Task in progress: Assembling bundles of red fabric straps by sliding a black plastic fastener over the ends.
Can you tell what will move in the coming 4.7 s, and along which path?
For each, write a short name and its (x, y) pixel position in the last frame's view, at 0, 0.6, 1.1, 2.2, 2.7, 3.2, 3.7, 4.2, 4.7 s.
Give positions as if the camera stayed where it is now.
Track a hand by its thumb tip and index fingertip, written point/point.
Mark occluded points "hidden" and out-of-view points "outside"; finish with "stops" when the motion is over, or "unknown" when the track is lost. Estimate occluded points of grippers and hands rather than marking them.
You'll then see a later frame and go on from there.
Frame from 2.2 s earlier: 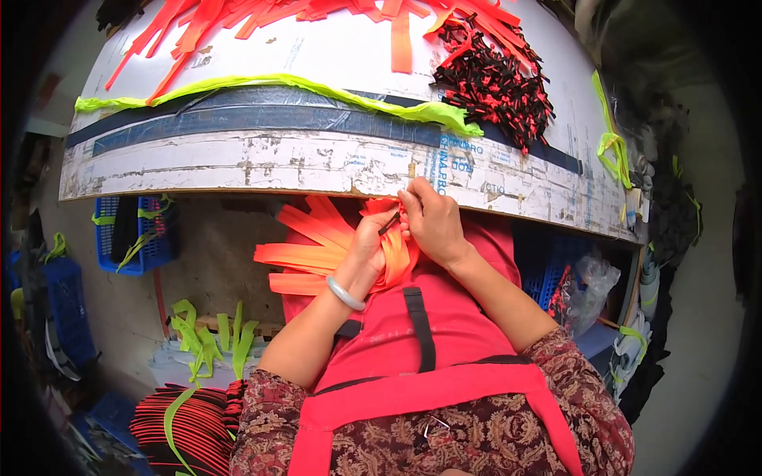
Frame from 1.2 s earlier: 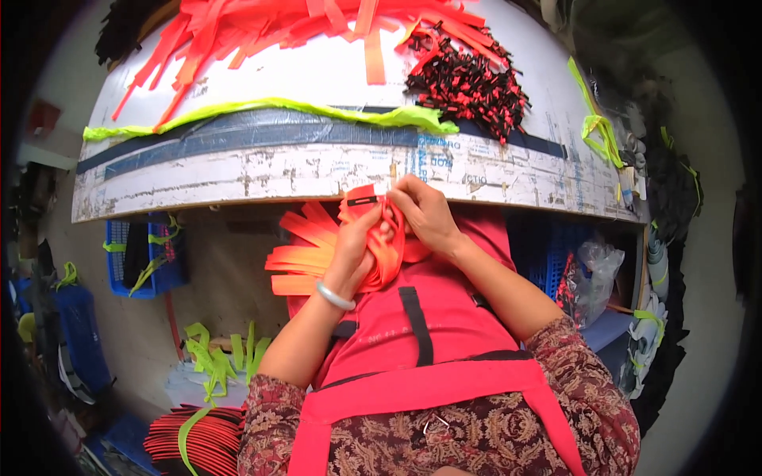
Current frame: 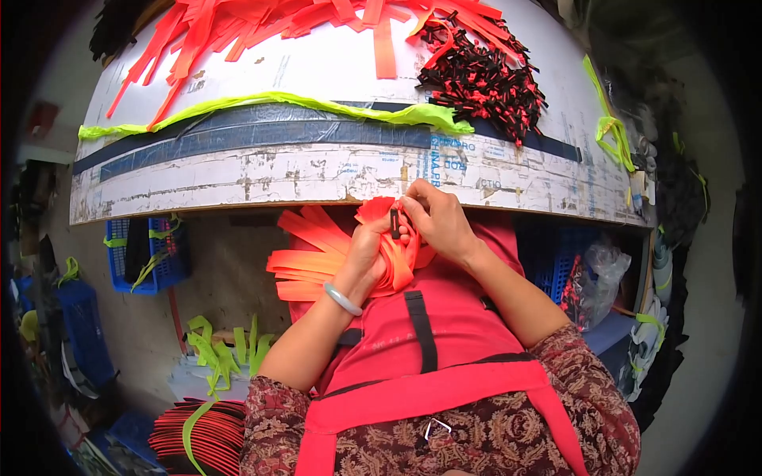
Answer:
bundle of red fabric straps: (355, 250) (358, 249) (360, 254) (322, 256) (312, 241) (326, 258) (337, 260) (336, 260) (345, 253)
black plastic fastener: (394, 224) (376, 224) (370, 224) hidden hidden hidden hidden (406, 224) (406, 236)
left hand: (391, 214)/(399, 215) (405, 229)/(402, 219) (391, 228)/(392, 210) (339, 224)/(346, 203) (320, 201)/(311, 186) (350, 236)/(347, 237) (367, 243)/(371, 234) (355, 230)/(361, 224) (374, 230)/(379, 222)
right hand: (407, 200)/(412, 203) (406, 204)/(404, 208) (395, 206)/(392, 206) (362, 279)/(359, 282) (339, 272)/(328, 263) (380, 237)/(372, 235) (373, 210)/(369, 206) (401, 198)/(380, 180) (394, 209)/(386, 208)

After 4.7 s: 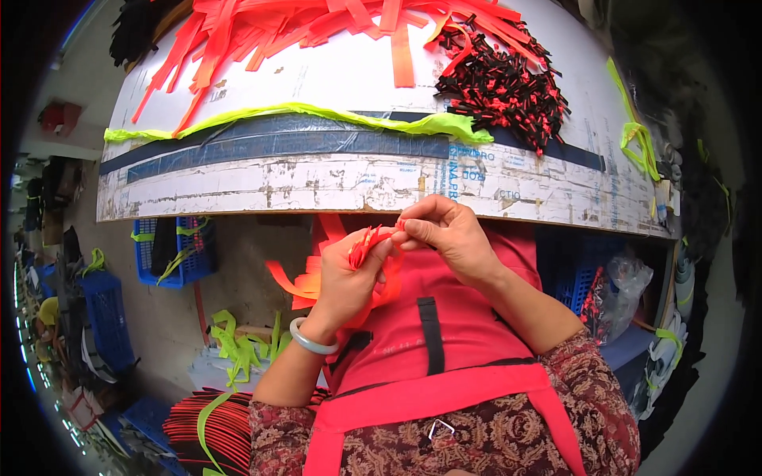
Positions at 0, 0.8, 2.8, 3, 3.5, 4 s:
bundle of red fabric straps: (361, 262) (357, 270) (335, 270) (334, 270) (342, 274) (340, 277)
black plastic fastener: (419, 248) (419, 266) (377, 297) (385, 293) (394, 283) (389, 291)
left hand: (389, 241)/(395, 233) (385, 248)/(391, 244) (363, 265)/(369, 265) (367, 267)/(372, 268) (375, 268)/(374, 263) (373, 268)/(376, 267)
right hand: (409, 221)/(402, 220) (400, 239)/(394, 239) (387, 273)/(389, 277) (387, 264)/(390, 269) (384, 261)/(380, 244) (380, 277)/(380, 262)

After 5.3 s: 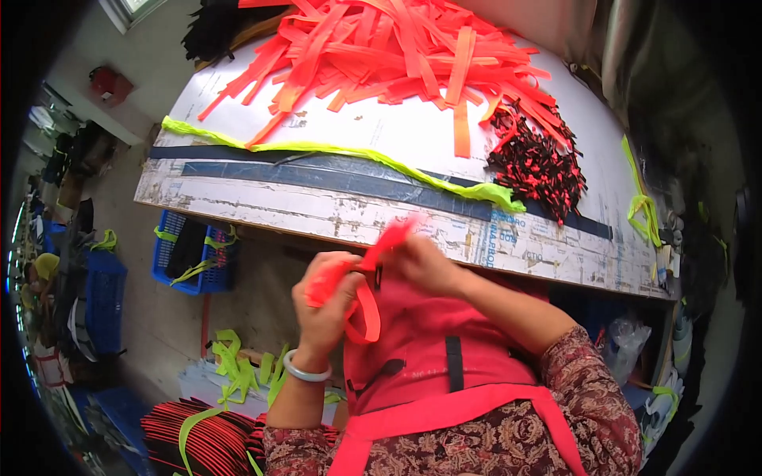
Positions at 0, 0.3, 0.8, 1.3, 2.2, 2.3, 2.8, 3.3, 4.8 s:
bundle of red fabric straps: (337, 292) (341, 287) (347, 275) (319, 262) (351, 246) (351, 246) (355, 247) (347, 245) (409, 261)
red fabric strap: (383, 248) (343, 180) (336, 167) stops
black plastic fastener: (379, 275) (347, 155) stops
red fabric strap: (276, 119) (276, 119) (276, 119) (276, 119) (276, 119) (276, 119) (255, 66) (276, 21) (430, 306)
left hand: (359, 273)/(357, 264) (350, 268)/(353, 263) (357, 247)/(367, 244) (315, 235)/(327, 238) (362, 224)/(373, 228) (363, 225)/(374, 231) (369, 229)/(380, 235) (365, 226)/(374, 233) (436, 267)/(438, 261)
right hand: (384, 257)/(378, 251) (358, 140)/(356, 141) (353, 318)/(352, 321) (358, 281)/(365, 264) (354, 135)/(349, 126) (330, 131)/(323, 123) (269, 70)/(270, 70) (298, 27)/(307, 34) (449, 273)/(450, 275)

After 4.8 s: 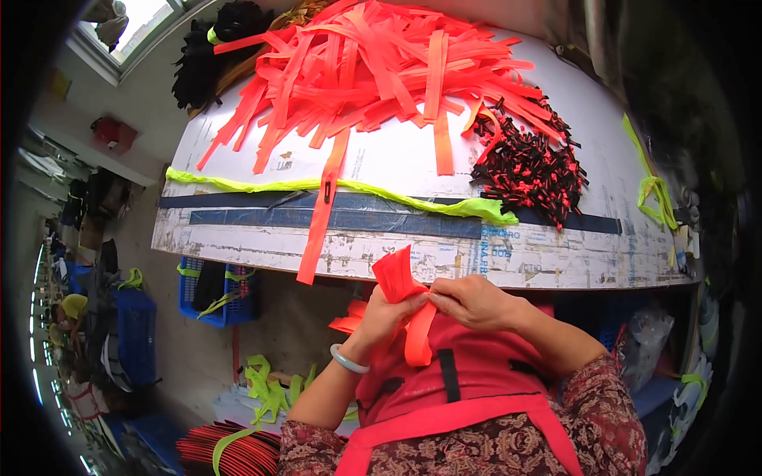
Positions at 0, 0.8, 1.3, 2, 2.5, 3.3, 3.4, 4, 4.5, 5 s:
bundle of red fabric straps: (395, 292) (348, 295) (364, 296) (355, 298) (391, 294) (398, 300) (400, 293) (412, 284) (419, 294) (416, 291)
red fabric strap: (324, 205) (324, 205) (311, 219) stops
black plastic fastener: (327, 192) (327, 192) (313, 204) (313, 211) stops
red fabric strap: (418, 333) (389, 333) (388, 330) (402, 327) hidden hidden hidden hidden hidden hidden
left hand: (422, 295)/(424, 288) (366, 285)/(369, 282) (383, 287)/(386, 281) (373, 292)/(375, 285) (411, 293)/(412, 283) (416, 300)/(417, 289) (421, 296)/(421, 285) (434, 286)/(434, 277) (441, 296)/(441, 286) (439, 293)/(438, 285)
right hand: (435, 301)/(439, 300) (356, 218)/(355, 210) (320, 209)/(321, 185) (494, 171)/(494, 165) (525, 177)/(530, 178) (551, 111)/(549, 104) (543, 97)/(541, 90) (546, 148)/(545, 144) (518, 124)/(522, 109) (516, 60)/(517, 61)

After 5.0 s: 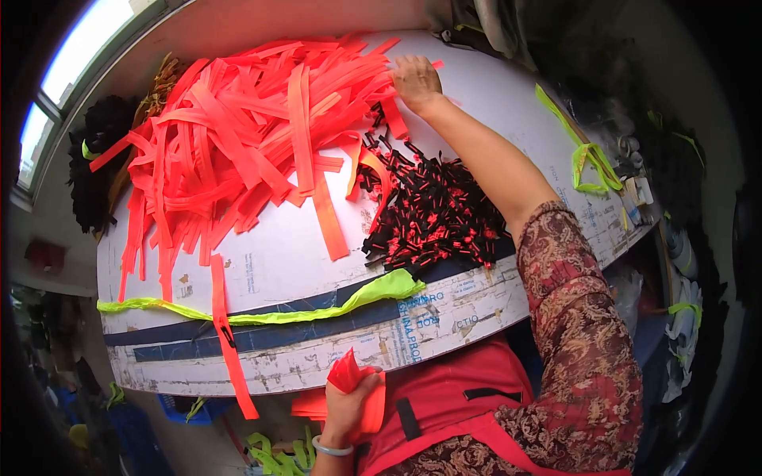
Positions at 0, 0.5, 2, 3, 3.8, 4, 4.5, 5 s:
bundle of red fabric straps: (354, 383) (354, 381) (351, 379) (333, 407) (339, 419) (341, 421) (345, 416) (331, 421)
black plastic fastener: hidden hidden hidden (452, 305) (398, 414) (398, 414) (385, 420) (372, 425)
left hand: (376, 377)/(373, 369) (379, 375)/(376, 366) (376, 372)/(374, 363) (352, 399)/(354, 389) (361, 410)/(361, 399) (365, 413)/(364, 402) (364, 409)/(363, 399) (350, 414)/(347, 405)
right hand: (392, 74)/(395, 73) (363, 126)/(367, 117) (435, 126)/(443, 125) (433, 307)/(438, 302) (375, 403)/(366, 401) (375, 406)/(367, 401) (375, 406)/(376, 403) (365, 383)/(357, 388)

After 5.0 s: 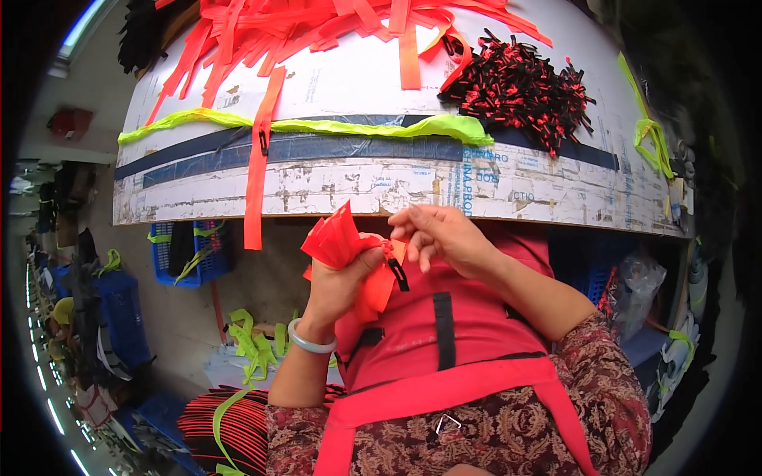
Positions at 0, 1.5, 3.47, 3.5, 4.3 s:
bundle of red fabric straps: (351, 256) (345, 252) (361, 271) (361, 271) (301, 262)
black plastic fastener: (399, 275) (389, 287) (411, 269) (412, 268) hidden
left hand: (378, 251)/(378, 239) (377, 259)/(379, 253) (386, 264)/(384, 257) (387, 264)/(385, 256) (316, 247)/(314, 246)
right hand: (411, 213)/(394, 225) (395, 256)/(399, 259) (388, 271)/(387, 256) (390, 271)/(387, 256) (355, 268)/(349, 257)

